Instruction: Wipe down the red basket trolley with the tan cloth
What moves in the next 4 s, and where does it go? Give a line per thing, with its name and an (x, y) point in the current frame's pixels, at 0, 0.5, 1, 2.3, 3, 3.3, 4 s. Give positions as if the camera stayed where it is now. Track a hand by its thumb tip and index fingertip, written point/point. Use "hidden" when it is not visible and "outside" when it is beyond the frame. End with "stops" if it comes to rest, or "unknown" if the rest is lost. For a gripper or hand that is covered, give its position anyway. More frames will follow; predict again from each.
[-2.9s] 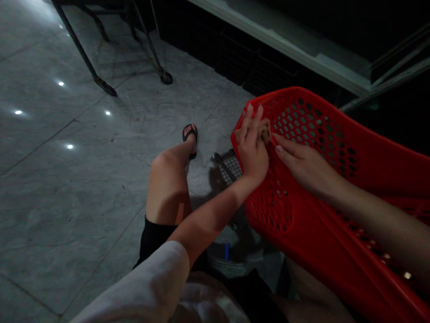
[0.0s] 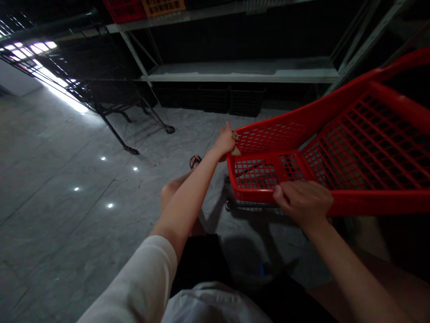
red basket trolley: (326, 151) (328, 152) (299, 164) (300, 160) (356, 172) (380, 184) (344, 211)
tan cloth: (235, 144) (237, 175) hidden (220, 173) hidden hidden (317, 108)
left hand: (233, 139)/(228, 120) (232, 173)/(230, 151) unknown
right hand: (279, 185)/(285, 198) (285, 186)/(291, 197) (231, 170)/(236, 167) (233, 196)/(232, 181) (250, 236)/(239, 213) (270, 205)/(254, 191) (325, 106)/(320, 97)

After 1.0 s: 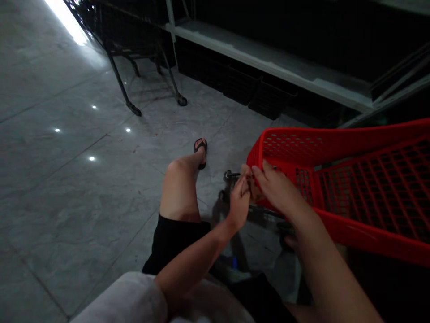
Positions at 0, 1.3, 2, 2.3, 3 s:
red basket trolley: (339, 187) (346, 184) (400, 214) outside (353, 242)
tan cloth: hidden (239, 167) hidden hidden (380, 133)
right hand: (256, 168)/(257, 166) (250, 195)/(250, 179) (257, 239)/(250, 213) (300, 220)/(280, 199) (393, 134)/(389, 122)

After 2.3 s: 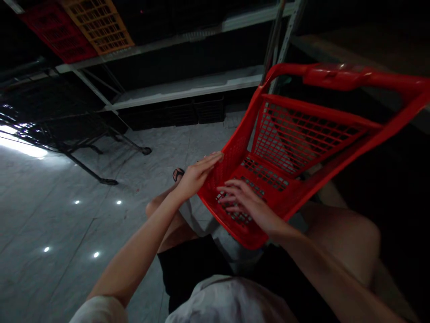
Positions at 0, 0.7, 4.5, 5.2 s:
red basket trolley: (292, 151) (291, 178) (286, 166) (288, 165)
tan cloth: hidden (250, 108) (233, 178) (229, 211)
left hand: (213, 168)/(227, 157) (244, 134)/(248, 130) (235, 162)/(237, 153) (235, 163)/(239, 154)
right hand: (234, 189)/(222, 183) (253, 106)/(250, 100) (235, 163)/(234, 164) (221, 194)/(224, 194)

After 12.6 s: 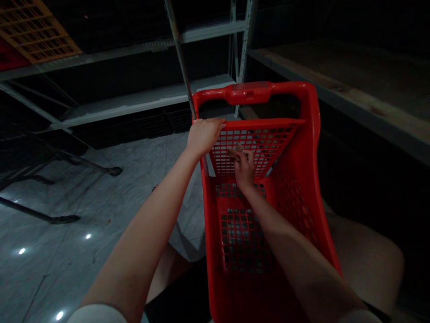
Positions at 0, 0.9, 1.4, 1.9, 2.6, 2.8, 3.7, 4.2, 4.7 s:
red basket trolley: (261, 199) (253, 198) (251, 200) (252, 200) (259, 197) (258, 197) (264, 195) (266, 200) (269, 198)
tan cloth: (237, 153) (272, 128) (254, 155) (255, 166) (249, 170) (252, 169) (258, 167) (244, 180) (239, 180)
left hand: (223, 125)/(226, 121) (221, 134)/(236, 122) (221, 135)/(236, 122) (220, 137)/(233, 122) (221, 137)/(235, 122) (221, 137)/(235, 122) (225, 139)/(241, 126) stops
right hand: (238, 160)/(233, 154) (274, 137)/(274, 128) (265, 152)/(263, 145) (257, 171)/(258, 167) (246, 178)/(253, 168) (251, 175)/(258, 168) (256, 164)/(259, 159) (245, 185)/(240, 181) (236, 183)/(232, 179)

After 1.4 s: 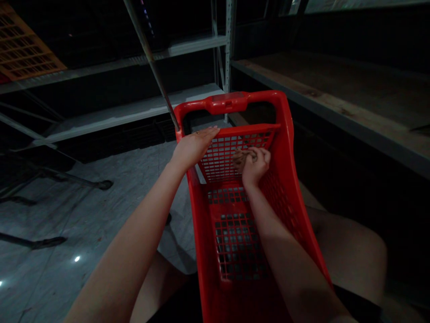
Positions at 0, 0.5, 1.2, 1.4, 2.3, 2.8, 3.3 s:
red basket trolley: (242, 205) (242, 204) (249, 201) (248, 201) (253, 198) (255, 203) (258, 201)
tan cloth: (243, 159) (245, 170) (240, 174) (242, 173) (248, 170) (236, 185) (231, 185)
right hand: (252, 156)/(250, 149) (247, 175)/(248, 170) (238, 182)/(243, 172) (243, 179)/(248, 171) (245, 168)/(249, 163) (237, 189)/(232, 185) (228, 188)/(225, 184)

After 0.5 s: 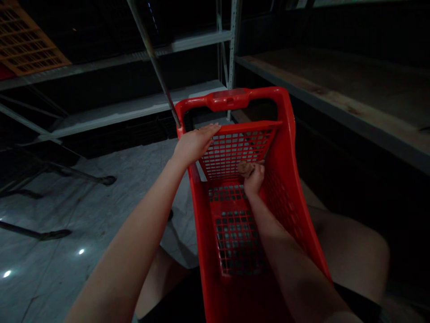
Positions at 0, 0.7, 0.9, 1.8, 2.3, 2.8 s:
red basket trolley: (243, 202) (250, 199) (249, 199) (255, 196) (257, 201) (259, 199)
tan cloth: (247, 169) (241, 173) (244, 172) (250, 169) (237, 183) (232, 183)
left hand: (209, 142)/(221, 128) (210, 142)/(223, 128) (210, 142)/(223, 127) (214, 144)/(228, 130) stops
right hand: (249, 173)/(249, 169) (239, 180)/(245, 171) (244, 177)/(250, 169) (247, 167)/(250, 162) (238, 187)/(234, 184) (229, 186)/(226, 182)

